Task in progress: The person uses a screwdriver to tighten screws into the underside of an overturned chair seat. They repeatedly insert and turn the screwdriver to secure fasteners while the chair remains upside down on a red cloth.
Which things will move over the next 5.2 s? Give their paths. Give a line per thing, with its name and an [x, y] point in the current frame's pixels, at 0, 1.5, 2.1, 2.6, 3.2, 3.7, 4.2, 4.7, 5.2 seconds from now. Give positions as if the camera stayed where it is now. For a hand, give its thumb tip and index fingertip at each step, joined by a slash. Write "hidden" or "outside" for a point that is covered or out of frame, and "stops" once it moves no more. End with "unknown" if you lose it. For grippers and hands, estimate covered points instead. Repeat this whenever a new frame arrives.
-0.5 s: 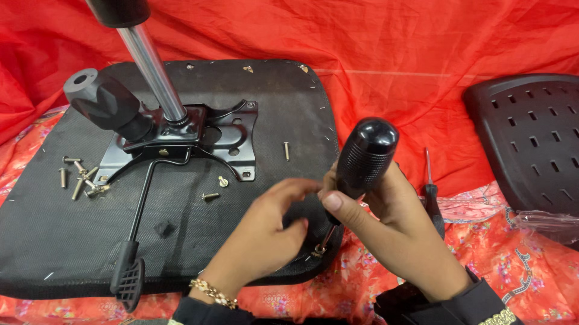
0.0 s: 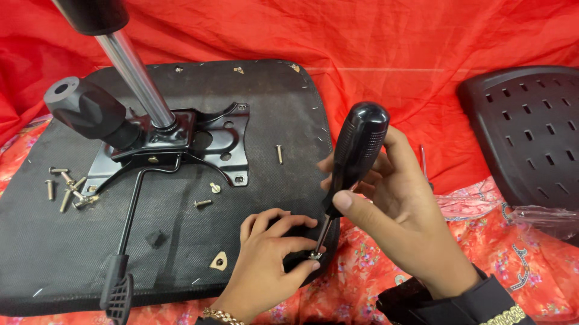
large black-handled screwdriver: [352, 162] [370, 173] [374, 182] [371, 180] [353, 169] [378, 173] [366, 164] [381, 163] [399, 159]
left hand: [312, 265]/[317, 251] [320, 266]/[312, 245] [318, 263]/[316, 243] [317, 263]/[317, 243] [318, 266]/[317, 252] [317, 265]/[318, 245] [320, 259]/[311, 246] [325, 260]/[312, 253] [317, 260]/[319, 244]
right hand: [340, 198]/[353, 135] [348, 194]/[367, 125] [337, 195]/[355, 141] [337, 195]/[359, 140] [343, 186]/[361, 120] [345, 189]/[364, 138] [345, 179]/[356, 123] [365, 174]/[370, 126] [394, 163]/[396, 121]

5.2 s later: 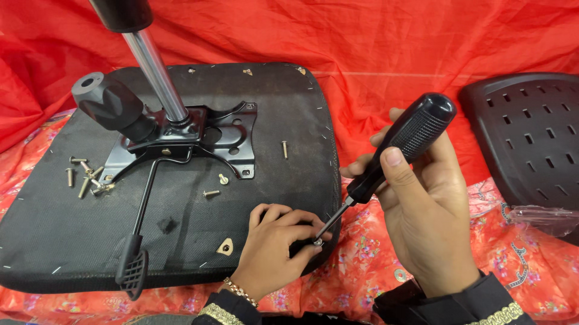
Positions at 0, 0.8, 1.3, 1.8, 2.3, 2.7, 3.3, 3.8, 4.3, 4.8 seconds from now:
large black-handled screwdriver: [398, 150] [377, 158] [360, 161] [354, 161] [352, 158] [327, 162] [336, 157] [330, 156] [328, 166] [328, 170]
left hand: [319, 250]/[321, 235] [316, 249]/[319, 235] [317, 250]/[318, 235] [321, 249]/[314, 240] [319, 247]/[317, 245] [328, 248]/[312, 242] [322, 247]/[318, 245] [329, 256]/[328, 244] [338, 253]/[317, 248] [332, 224]/[328, 152]
right hand: [393, 152]/[396, 115] [353, 176]/[369, 124] [326, 187]/[350, 115] [326, 183]/[344, 114] [337, 170]/[344, 123] [321, 181]/[318, 134] [327, 177]/[331, 128] [323, 171]/[319, 145] [321, 185]/[325, 140] [314, 186]/[320, 135]

